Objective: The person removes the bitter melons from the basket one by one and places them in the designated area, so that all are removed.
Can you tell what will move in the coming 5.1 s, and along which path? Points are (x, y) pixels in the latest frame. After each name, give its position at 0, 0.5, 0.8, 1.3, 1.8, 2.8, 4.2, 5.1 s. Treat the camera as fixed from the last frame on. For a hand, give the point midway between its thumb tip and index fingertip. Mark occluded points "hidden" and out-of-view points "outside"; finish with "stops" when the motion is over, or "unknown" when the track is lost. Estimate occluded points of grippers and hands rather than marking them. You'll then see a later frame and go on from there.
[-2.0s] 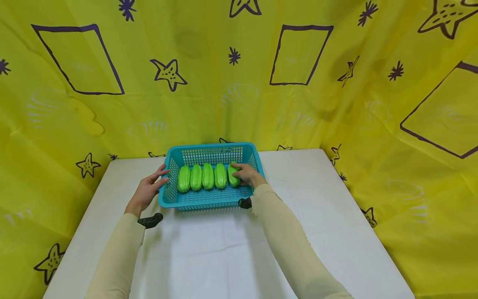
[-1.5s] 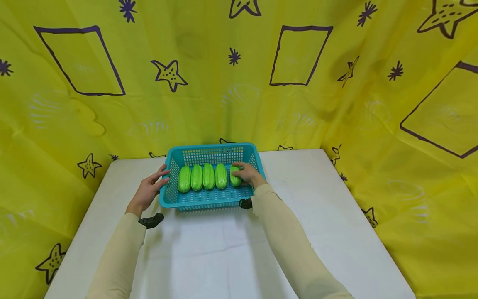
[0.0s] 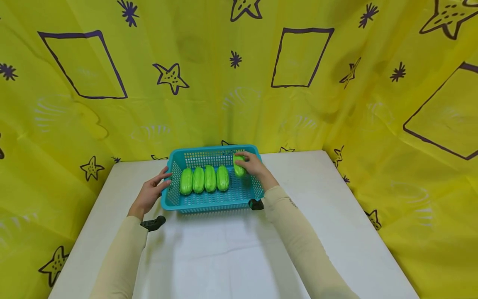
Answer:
green bitter melon: (239, 165) (247, 159) (260, 156) (277, 168) (280, 175) stops
right hand: (238, 158) (247, 151) (262, 148) (278, 161) (281, 169) (281, 171) (282, 169) (273, 146)

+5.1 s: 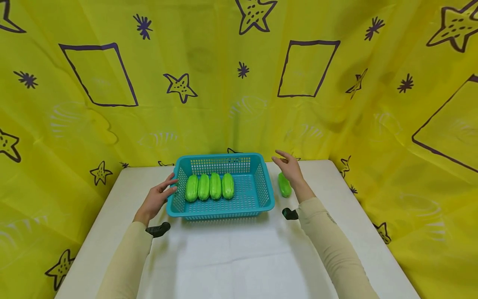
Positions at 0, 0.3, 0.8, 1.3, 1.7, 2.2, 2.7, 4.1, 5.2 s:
green bitter melon: (228, 186) (228, 186) (228, 186) (228, 186) (228, 186) (228, 186) (227, 186) (236, 186) (238, 169)
right hand: (279, 154) (269, 152) (255, 154) (251, 156) (243, 161) (233, 173) (227, 179) (234, 182) (236, 164)

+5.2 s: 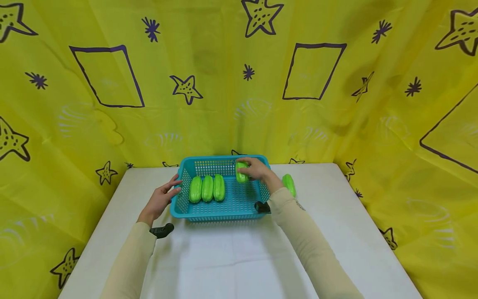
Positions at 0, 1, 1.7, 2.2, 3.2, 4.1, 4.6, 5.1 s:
green bitter melon: (242, 171) (257, 167) (281, 165) (304, 172) (301, 187) stops
right hand: (240, 166) (257, 160) (284, 157) (308, 165) (303, 180) (306, 176) (304, 160) (291, 156)

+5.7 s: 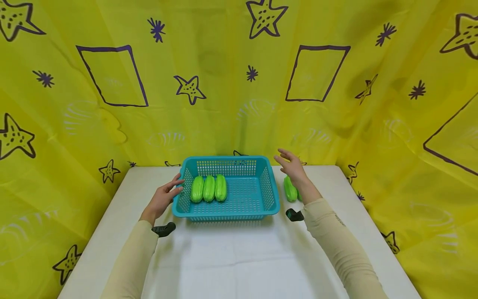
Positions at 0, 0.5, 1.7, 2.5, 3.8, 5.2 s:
green bitter melon: (220, 189) (220, 189) (220, 189) (220, 189) (220, 188) (237, 188)
right hand: (280, 154) (263, 157) (238, 164) (226, 167) (220, 184) (234, 183)

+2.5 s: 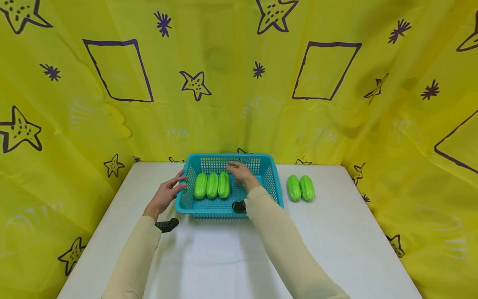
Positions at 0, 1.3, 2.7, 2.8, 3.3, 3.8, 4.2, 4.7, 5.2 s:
green bitter melon: (223, 185) (224, 186) (241, 186) (240, 184) (246, 172) (258, 163) (276, 167) (304, 166) (326, 179)
right hand: (230, 165) (224, 181) (238, 181) (238, 179) (243, 167) (259, 155) (278, 157) (309, 158) (330, 169)

